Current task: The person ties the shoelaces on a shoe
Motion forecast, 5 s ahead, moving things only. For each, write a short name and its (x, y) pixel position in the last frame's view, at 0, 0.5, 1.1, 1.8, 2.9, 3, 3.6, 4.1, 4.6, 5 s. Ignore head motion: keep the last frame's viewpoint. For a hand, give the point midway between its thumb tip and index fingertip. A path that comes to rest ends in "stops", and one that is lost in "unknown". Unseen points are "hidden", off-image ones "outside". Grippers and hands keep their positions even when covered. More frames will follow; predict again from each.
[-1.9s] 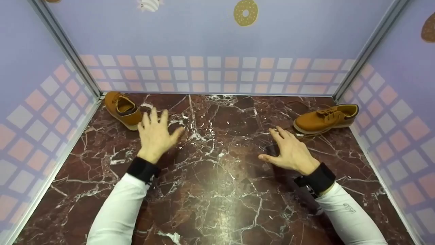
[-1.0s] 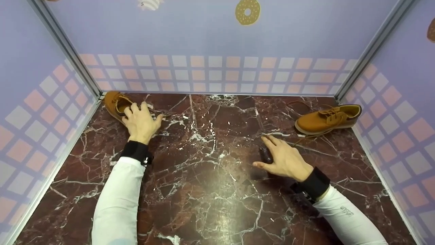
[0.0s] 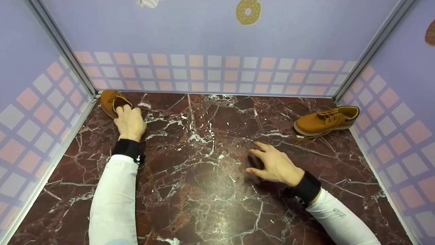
tan leather lace-up shoe: (117, 107) (117, 107) (131, 104) (167, 103) (209, 125) (213, 129) (223, 148) (223, 154) (223, 152) (225, 159)
left hand: (137, 114) (138, 115) (149, 110) (182, 116) (218, 145) (221, 149) (226, 171) (227, 181) (233, 163) (218, 145)
right hand: (246, 157) (245, 158) (245, 159) (244, 154) (238, 152) (238, 152) (238, 153) (237, 155) stops

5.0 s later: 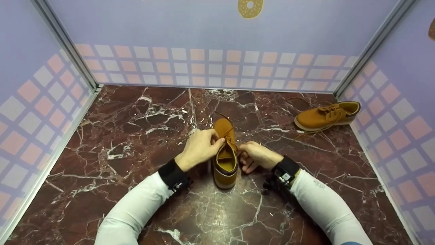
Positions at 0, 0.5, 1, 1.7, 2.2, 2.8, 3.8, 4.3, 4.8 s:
left hand: (219, 139) (218, 139) (219, 133) (221, 127) (222, 126) (227, 125) (231, 129) stops
right hand: (236, 152) (237, 145) (239, 133) (243, 122) (241, 119) (239, 116) (217, 106) (211, 110) (232, 122)

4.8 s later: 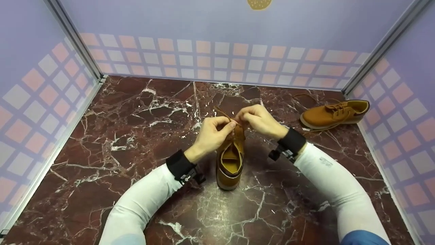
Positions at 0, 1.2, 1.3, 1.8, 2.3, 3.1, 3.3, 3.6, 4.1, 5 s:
right hand: (236, 118) (241, 126) (243, 123) (245, 119) (242, 127) (242, 130) (241, 131) (237, 133) (240, 133) (235, 129)

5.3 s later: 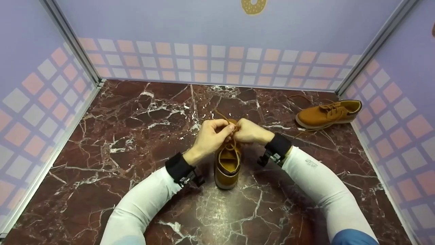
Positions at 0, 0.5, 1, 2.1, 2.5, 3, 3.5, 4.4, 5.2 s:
left hand: (231, 127) (230, 126) (227, 125) (191, 119) (193, 124) (209, 123) (217, 145) (214, 149) (221, 138)
right hand: (233, 134) (231, 128) (251, 96) (264, 132) (262, 135) (247, 126) (240, 148) stops

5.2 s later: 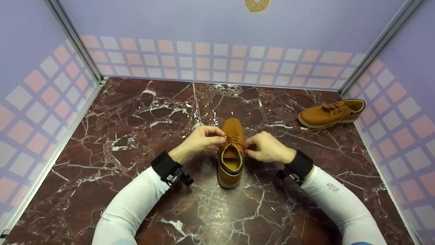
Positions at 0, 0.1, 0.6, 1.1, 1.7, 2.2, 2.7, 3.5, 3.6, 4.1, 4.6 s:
right hand: (244, 150) (243, 149) (244, 150) (244, 150) (248, 147) (247, 129) (246, 123) (231, 114) (229, 113) (219, 111) (204, 120)

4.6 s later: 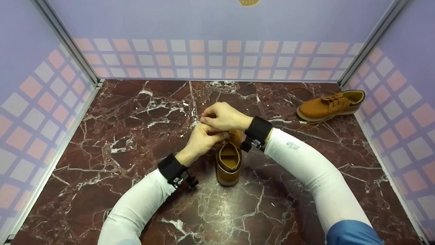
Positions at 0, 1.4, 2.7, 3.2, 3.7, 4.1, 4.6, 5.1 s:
left hand: (225, 131) (228, 130) (196, 132) (205, 123) (210, 122) (214, 121) (221, 121) (227, 124)
right hand: (200, 118) (227, 130) stops

